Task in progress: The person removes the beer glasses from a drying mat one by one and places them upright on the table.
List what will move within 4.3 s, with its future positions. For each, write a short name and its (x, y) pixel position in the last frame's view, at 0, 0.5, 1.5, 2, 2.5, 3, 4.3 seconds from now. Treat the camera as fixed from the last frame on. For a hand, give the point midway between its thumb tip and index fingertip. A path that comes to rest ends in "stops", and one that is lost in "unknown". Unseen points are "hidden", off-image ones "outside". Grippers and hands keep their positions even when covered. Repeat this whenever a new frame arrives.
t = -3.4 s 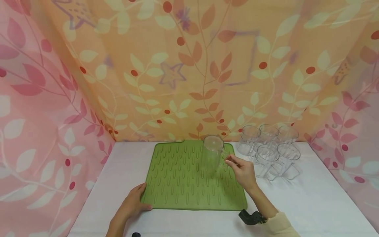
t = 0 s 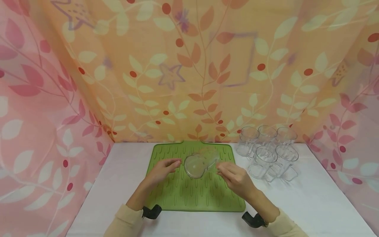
clear beer glass with handle: (200, 163) (200, 165) (199, 166) (199, 167) (198, 166) (198, 170) (202, 176)
left hand: (180, 162) (188, 161) (193, 163) (193, 162) (193, 166) (193, 170) (196, 179)

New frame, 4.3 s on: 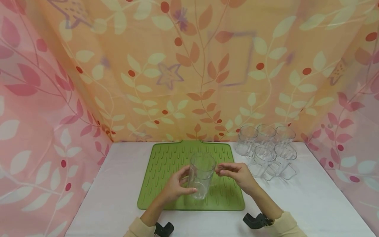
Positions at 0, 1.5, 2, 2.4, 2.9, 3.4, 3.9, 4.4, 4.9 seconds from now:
clear beer glass with handle: (201, 176) (202, 178) (203, 175) (211, 165) (226, 149) (245, 136) (266, 130) (290, 126) (307, 129)
left hand: (195, 178) (194, 180) (196, 177) (195, 178) (187, 181) (172, 181) (155, 183) (144, 191) (144, 196)
right hand: (219, 171) (218, 176) (222, 172) (229, 164) (245, 152) (265, 142) (288, 137) (315, 136) (329, 138)

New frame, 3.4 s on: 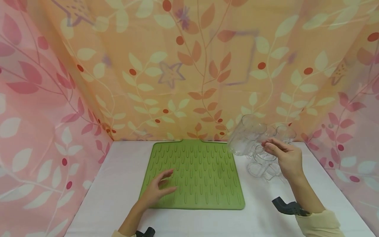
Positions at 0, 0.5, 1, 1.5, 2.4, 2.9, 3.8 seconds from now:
clear beer glass with handle: (246, 136) (267, 129) (292, 126) (308, 129) (321, 137) (315, 147) (303, 163)
left hand: (173, 180) (156, 182) (145, 190) (145, 194) stops
right hand: (266, 142) (289, 136) (316, 136) (330, 138) (340, 147) (339, 158) (322, 176)

